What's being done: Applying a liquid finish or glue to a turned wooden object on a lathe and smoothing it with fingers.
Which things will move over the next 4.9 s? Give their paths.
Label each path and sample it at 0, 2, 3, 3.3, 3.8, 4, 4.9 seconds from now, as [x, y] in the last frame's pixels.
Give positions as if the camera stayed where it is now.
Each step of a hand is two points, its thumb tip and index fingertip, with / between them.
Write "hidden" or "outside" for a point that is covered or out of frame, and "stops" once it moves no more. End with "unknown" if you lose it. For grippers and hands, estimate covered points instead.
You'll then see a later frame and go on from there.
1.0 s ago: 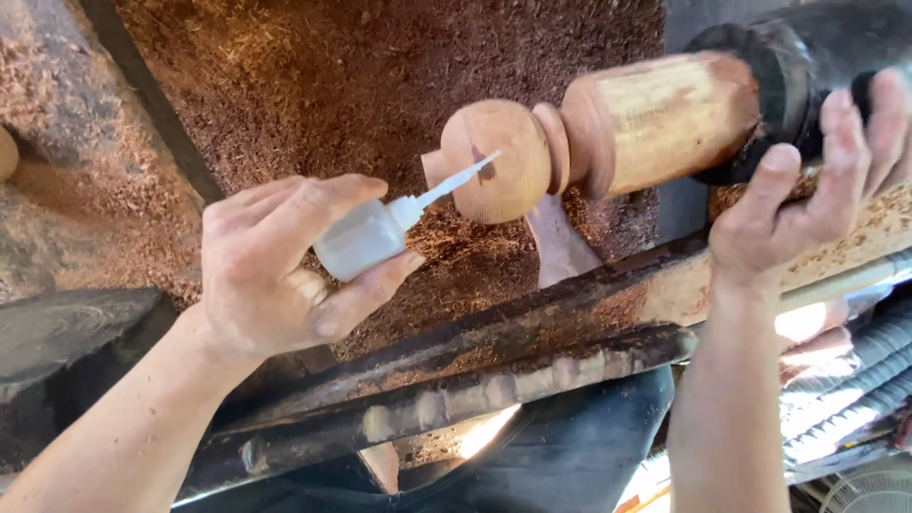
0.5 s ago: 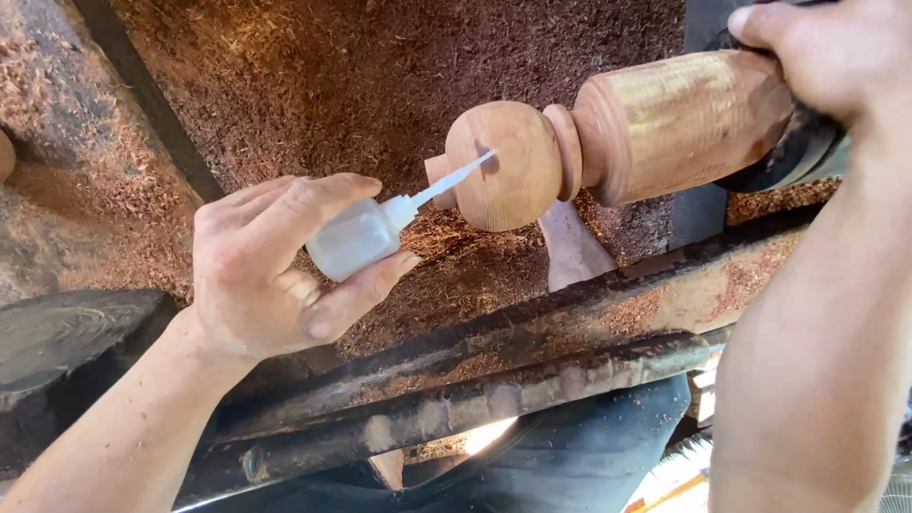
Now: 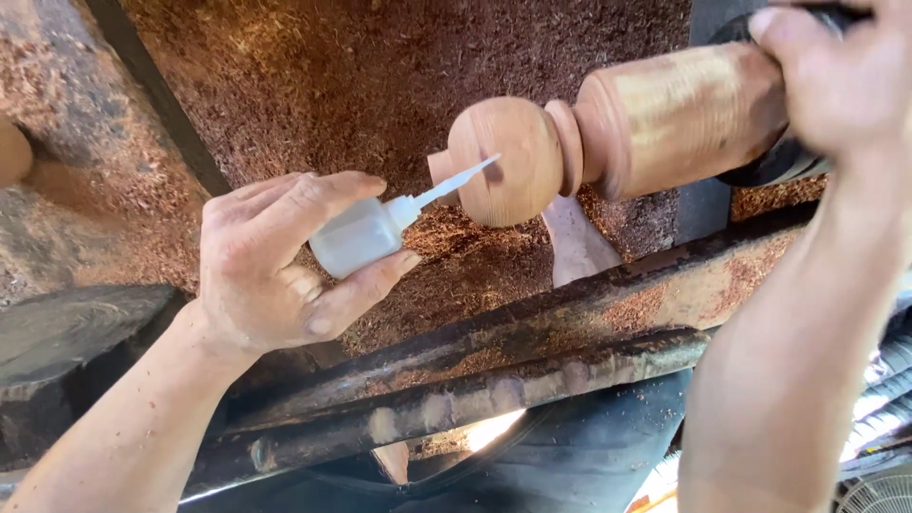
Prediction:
small white glue bottle with nozzle: [361, 235] [381, 246] [398, 269] [406, 217] [384, 177] [396, 190] [354, 164]
turned wooden workpiece: hidden [610, 135] [612, 133] [616, 132] [602, 137] [591, 144] [591, 144]
black cylindrical lathe chuck: hidden [832, 62] [813, 68] [832, 71] [800, 83] [832, 90] [832, 90]
left hand: [411, 254]/[375, 196] [422, 263]/[396, 206] [435, 277]/[399, 233] [437, 226]/[389, 183] [422, 196]/[384, 150] [431, 217]/[395, 166] [391, 178]/[350, 136]

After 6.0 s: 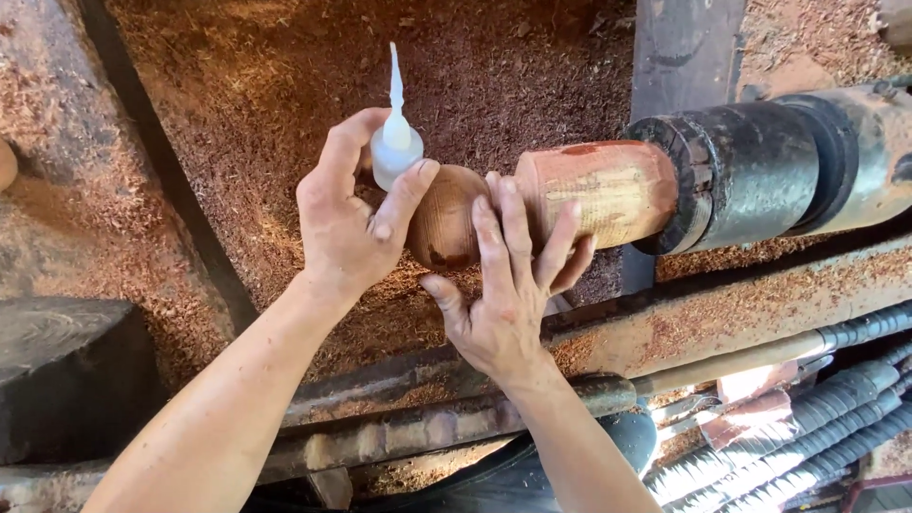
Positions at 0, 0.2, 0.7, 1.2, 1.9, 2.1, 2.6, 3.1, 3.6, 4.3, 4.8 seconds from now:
right hand: [430, 285]/[480, 202] [436, 288]/[487, 209] [425, 314]/[492, 237] [430, 333]/[488, 252] [433, 335]/[487, 249] [443, 337]/[496, 259] [438, 341]/[503, 245] [434, 340]/[521, 259] [428, 341]/[496, 243] [448, 314]/[538, 209] [451, 325]/[516, 208]

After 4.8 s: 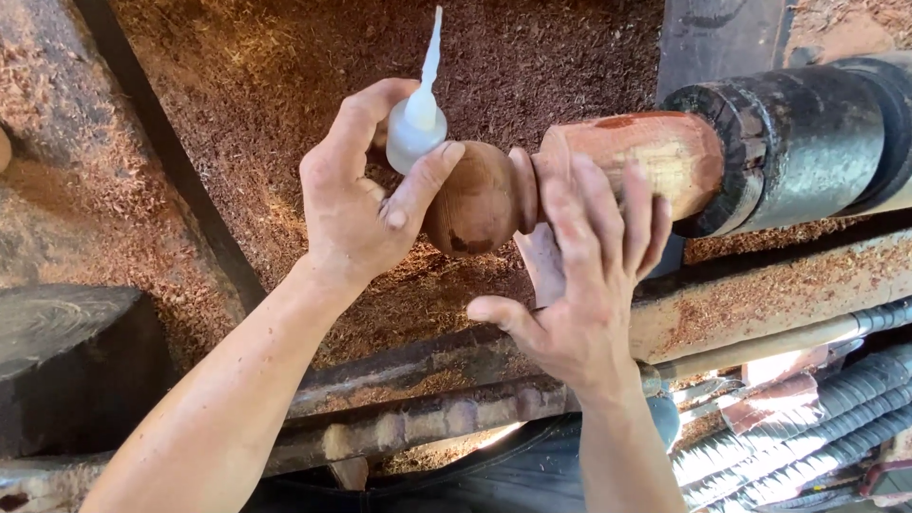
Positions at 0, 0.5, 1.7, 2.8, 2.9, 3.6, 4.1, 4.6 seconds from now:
small white glue bottle with nozzle: [416, 134] [416, 131] [402, 291] [412, 297] [412, 298] [419, 302] [420, 301] [427, 301]
left hand: [448, 147]/[411, 91] [449, 144]/[411, 91] [447, 301]/[400, 250] [459, 306]/[412, 260] [459, 306]/[412, 260] [462, 310]/[422, 268] [464, 310]/[420, 265] [468, 306]/[428, 261]
right hand: [474, 314]/[544, 186] [473, 330]/[574, 221] [757, 222]/[839, 171] [748, 218]/[832, 185] [749, 218]/[831, 186] [748, 218]/[833, 185] [747, 219]/[832, 218] [747, 219]/[834, 209]

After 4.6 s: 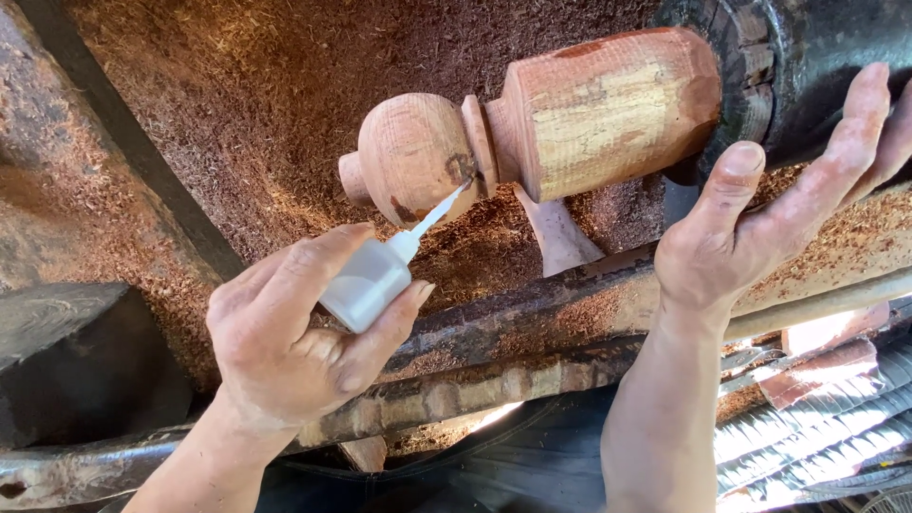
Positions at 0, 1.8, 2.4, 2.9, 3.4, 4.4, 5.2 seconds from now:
small white glue bottle with nozzle: [366, 281] [327, 258] [335, 280] [365, 294] [299, 258] [308, 198] [308, 195]
turned wooden workpiece: [532, 128] [542, 142] [536, 136] [536, 131] [539, 139] [518, 144] [518, 144]
black cylindrical lathe chuck: [804, 71] [758, 113] [741, 75] [773, 53] [756, 111] [781, 98] [781, 98]
left hand: [417, 283]/[363, 236] [369, 261]/[335, 219] [391, 281]/[329, 233] [409, 292]/[362, 252] [348, 262]/[303, 216] [338, 217]/[297, 167] [335, 213]/[293, 167]
right hand: [754, 157]/[860, 130] outside outside [746, 36]/outside outside outside unknown

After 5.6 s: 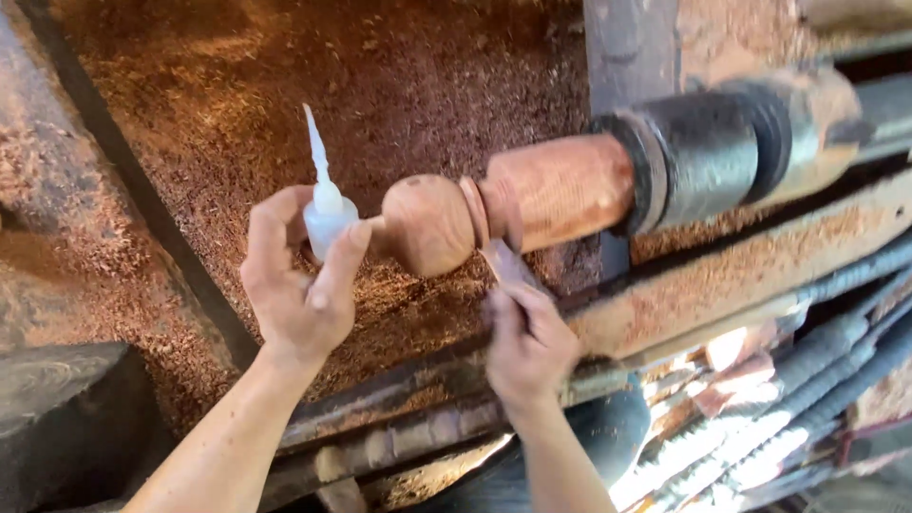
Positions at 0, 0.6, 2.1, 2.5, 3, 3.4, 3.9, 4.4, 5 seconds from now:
small white glue bottle with nozzle: [331, 222] [372, 227] [383, 245] [399, 326] [412, 342] [414, 342] [419, 341] [421, 344] [413, 342]
left hand: [357, 224]/[322, 194] [396, 237]/[361, 204] [413, 254]/[375, 220] [427, 332]/[399, 298] [444, 338]/[413, 312] [446, 339]/[415, 313] [451, 337]/[421, 313] [448, 335]/[421, 316] [446, 340]/[409, 310]
right hand: [511, 294]/[503, 288] [425, 299]/[484, 238] [420, 304]/[476, 231] [526, 306]/[599, 260] [552, 286]/[616, 241] [552, 287]/[615, 240] [552, 288]/[612, 239] [550, 290]/[607, 241] [554, 290]/[596, 243]

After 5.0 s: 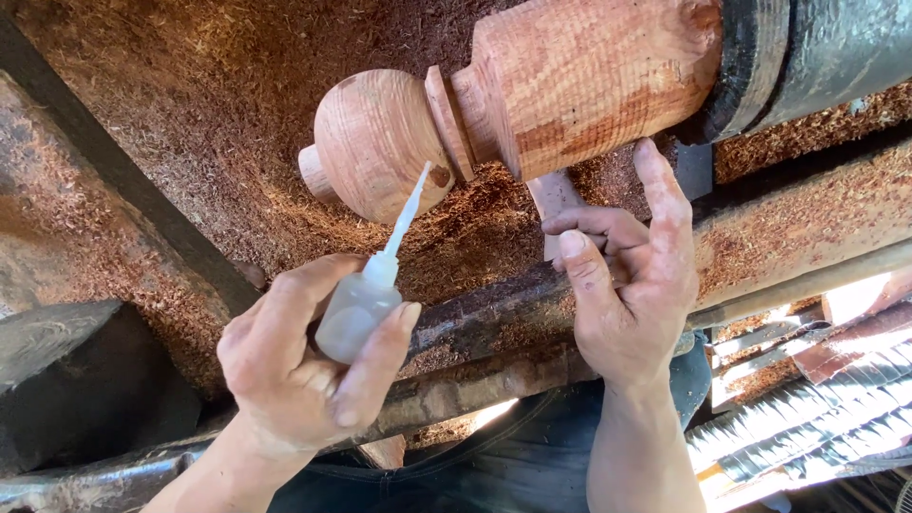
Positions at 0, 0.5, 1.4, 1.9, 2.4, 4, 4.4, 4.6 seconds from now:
small white glue bottle with nozzle: [359, 312] [181, 249] [224, 265] [244, 254] [247, 253] [336, 265] [220, 217] [206, 204]
turned wooden workpiece: [509, 100] [510, 103] [501, 103] [492, 102] [494, 104] [468, 117] stops
black cylindrical lathe chuck: [809, 53] outside outside outside outside [748, 10] stops
left hand: [406, 308]/[353, 270] [230, 256]/[155, 196] [265, 282]/[241, 219] [279, 269]/[255, 208] [283, 269]/[261, 210] [358, 286]/[349, 233] [261, 235]/[219, 176] [247, 220]/[203, 165]
right hand: [571, 230]/[640, 156] [692, 37]/outside outside outside outside outside unknown

